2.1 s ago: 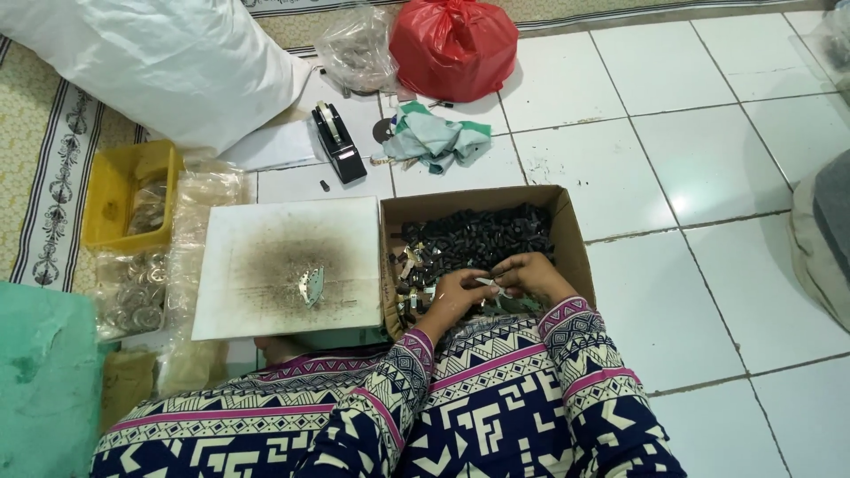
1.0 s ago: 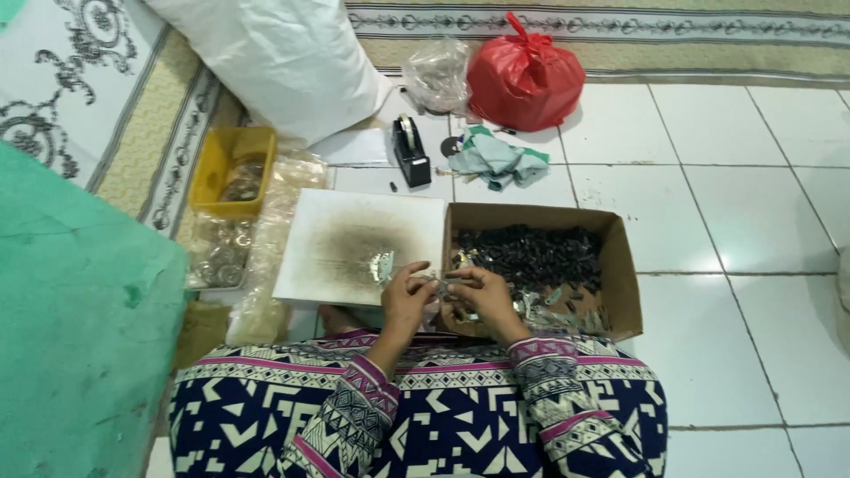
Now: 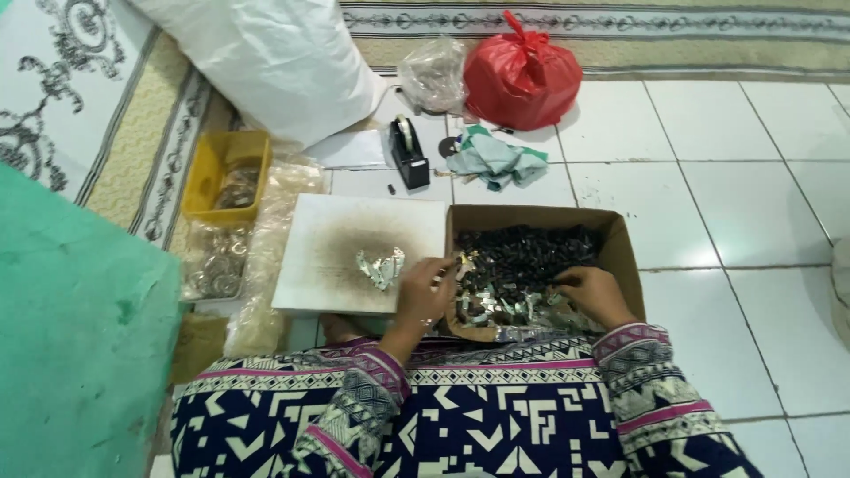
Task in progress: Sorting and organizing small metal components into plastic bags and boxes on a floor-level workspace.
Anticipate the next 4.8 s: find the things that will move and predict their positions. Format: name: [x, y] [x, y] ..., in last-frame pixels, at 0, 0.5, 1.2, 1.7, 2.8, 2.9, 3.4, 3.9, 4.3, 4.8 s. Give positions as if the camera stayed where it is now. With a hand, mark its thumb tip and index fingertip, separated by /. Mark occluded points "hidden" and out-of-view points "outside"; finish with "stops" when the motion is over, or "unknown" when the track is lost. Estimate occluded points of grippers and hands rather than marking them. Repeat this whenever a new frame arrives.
bunch of flat silver metal plates: hidden hidden [538, 296] [537, 291] [535, 285] [536, 284] [510, 276] [407, 272] [396, 265] hidden
left hand: [448, 273]/[452, 261] [525, 316]/[526, 305] [528, 308]/[526, 302] [519, 288]/[518, 285] [531, 290]/[526, 284] [531, 291]/[526, 285] [509, 281]/[498, 276] [403, 275]/[395, 269] [379, 255]/[369, 242] [482, 281]/[484, 271]
right hand: [560, 293]/[557, 283] [553, 321]/[556, 309] [545, 315]/[542, 309] [543, 301]/[539, 286] [542, 299]/[537, 278] [541, 300]/[538, 278] [514, 291]/[518, 273] [413, 281]/[415, 264] [430, 264]/[426, 251] [581, 311]/[578, 303]

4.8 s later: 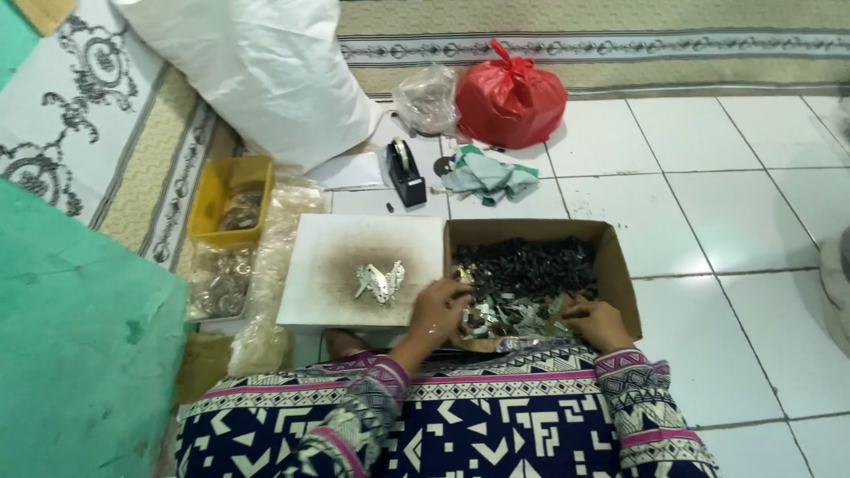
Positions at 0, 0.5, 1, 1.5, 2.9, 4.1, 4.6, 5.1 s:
bunch of flat silver metal plates: hidden hidden hidden hidden [508, 310] [379, 278] hidden hidden
left hand: [468, 299]/[469, 289] [510, 329]/[512, 316] [512, 324]/[509, 309] [510, 328]/[512, 315] [504, 309]/[501, 304] [352, 279]/[350, 260] [446, 295]/[448, 281] [524, 315]/[532, 306]
right hand: [565, 327]/[562, 319] [535, 324]/[526, 313] [530, 320]/[528, 311] [525, 329]/[531, 324] [513, 306]/[514, 295] [410, 277]/[411, 257] [560, 304]/[559, 285] [547, 327]/[540, 314]

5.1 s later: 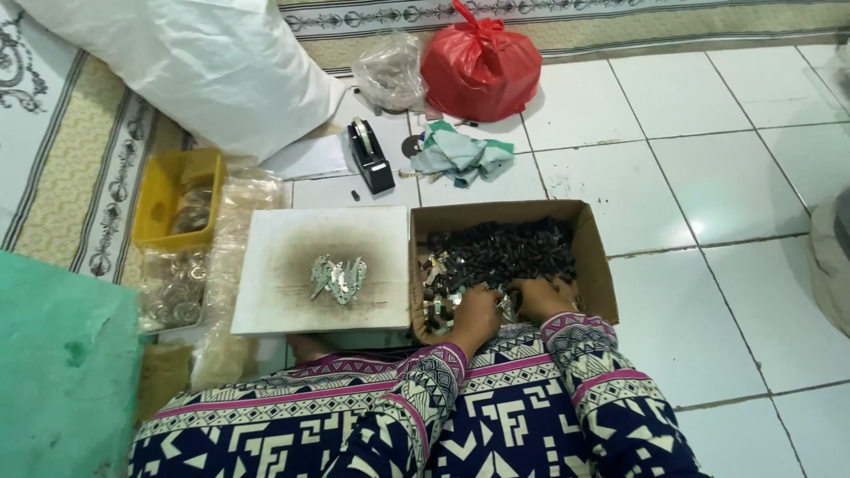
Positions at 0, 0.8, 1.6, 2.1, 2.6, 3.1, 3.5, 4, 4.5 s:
bunch of flat silver metal plates: hidden hidden hidden [489, 297] [488, 291] [486, 291] [485, 290] [475, 290] [378, 291]
left hand: [497, 311]/[505, 301] [493, 317]/[485, 312] [490, 309]/[487, 304] [471, 289]/[471, 280] [469, 287]/[470, 274] [484, 292]/[472, 275] [484, 292]/[475, 273] [476, 293]/[464, 271] [385, 294]/[365, 270]
right hand: [524, 319]/[517, 305] [497, 326]/[496, 312] [505, 321]/[502, 320] [506, 300]/[501, 297] [498, 296]/[500, 285] [496, 298]/[494, 286] [489, 298]/[489, 276] [487, 298]/[487, 288] [392, 301]/[402, 289]

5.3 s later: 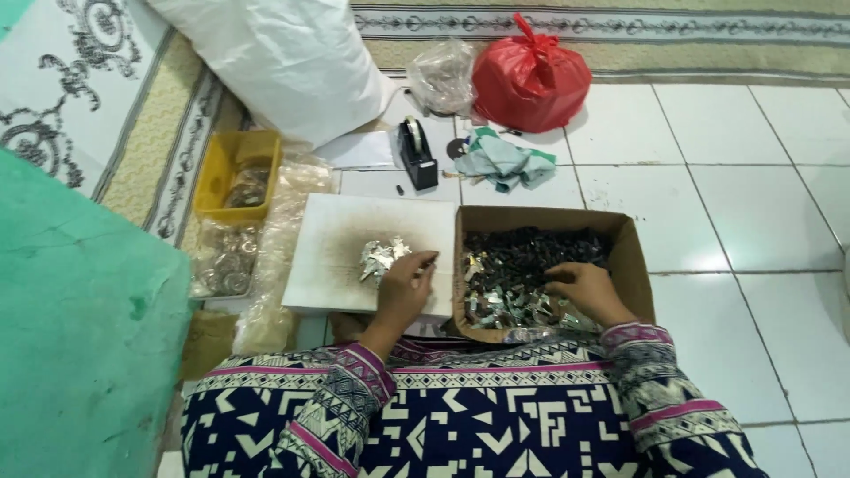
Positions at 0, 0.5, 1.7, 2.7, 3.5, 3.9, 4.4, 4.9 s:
bunch of flat silver metal plates: hidden hidden [518, 279] [496, 276] [508, 278] stops
left hand: [432, 267]/[435, 254] [517, 311]/[526, 303] [522, 282]/[513, 275] [502, 285]/[489, 263] [520, 288]/[509, 265] stops
right hand: [549, 292]/[549, 277] [549, 318]/[544, 308] [522, 287]/[524, 280] [513, 312]/[516, 308] [536, 289]/[534, 286] [546, 290]/[546, 292] [551, 294]/[551, 300] [581, 290]/[581, 296]

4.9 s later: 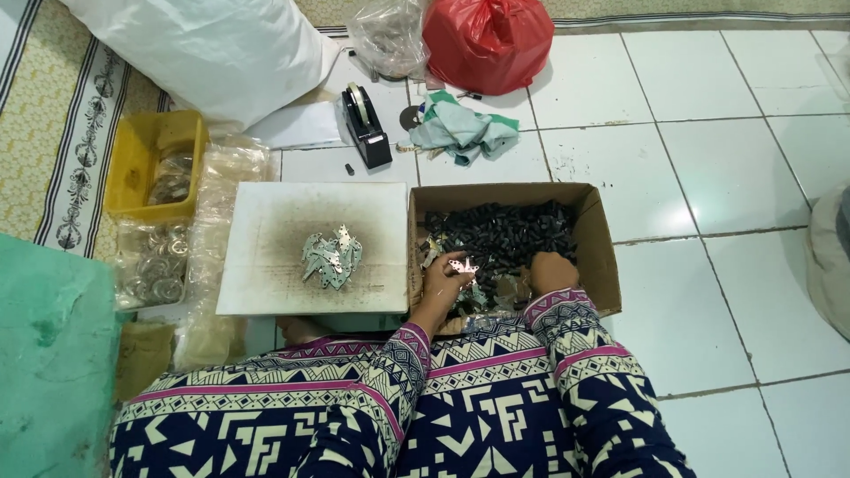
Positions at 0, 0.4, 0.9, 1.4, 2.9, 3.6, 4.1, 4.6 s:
bunch of flat silver metal plates: [461, 267] [462, 267] [462, 268] [471, 257] [340, 257] hidden hidden hidden
left hand: [471, 276]/[461, 253] [469, 277]/[460, 254] [466, 277]/[458, 254] [475, 270]/[461, 246] [481, 282]/[488, 274] [486, 309]/[496, 292] [493, 305]/[495, 286] [483, 275]/[482, 266]
right hand: [541, 272]/[542, 277] [515, 270]/[517, 275] [503, 285]/[514, 284] [494, 263]/[500, 249] [548, 295]/[544, 286] [536, 273]/[537, 278] [524, 281]/[532, 278] [509, 300]/[510, 287]

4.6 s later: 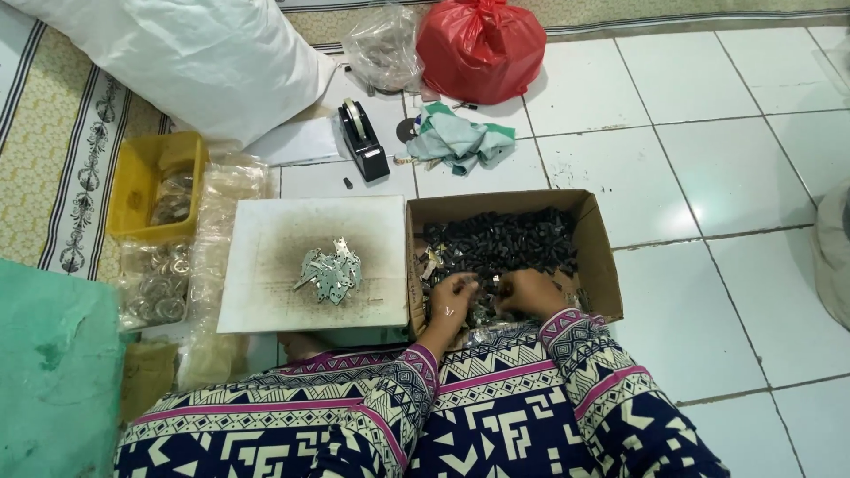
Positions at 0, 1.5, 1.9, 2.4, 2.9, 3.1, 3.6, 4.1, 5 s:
left hand: [477, 285]/[475, 275] [470, 273]/[469, 267] [490, 295]/[481, 273] [485, 290]/[475, 272] [482, 284]/[473, 271] [478, 280]/[469, 271] [482, 283]/[468, 271] [481, 295]/[470, 249] [490, 296]/[466, 256]
right hand: [504, 309]/[505, 296] [496, 292]/[497, 287] [496, 287]/[496, 279] [493, 290]/[490, 277] [489, 293]/[489, 281] [495, 283]/[498, 272] [497, 282]/[498, 275] [498, 284]/[500, 276] [493, 290]/[492, 282]

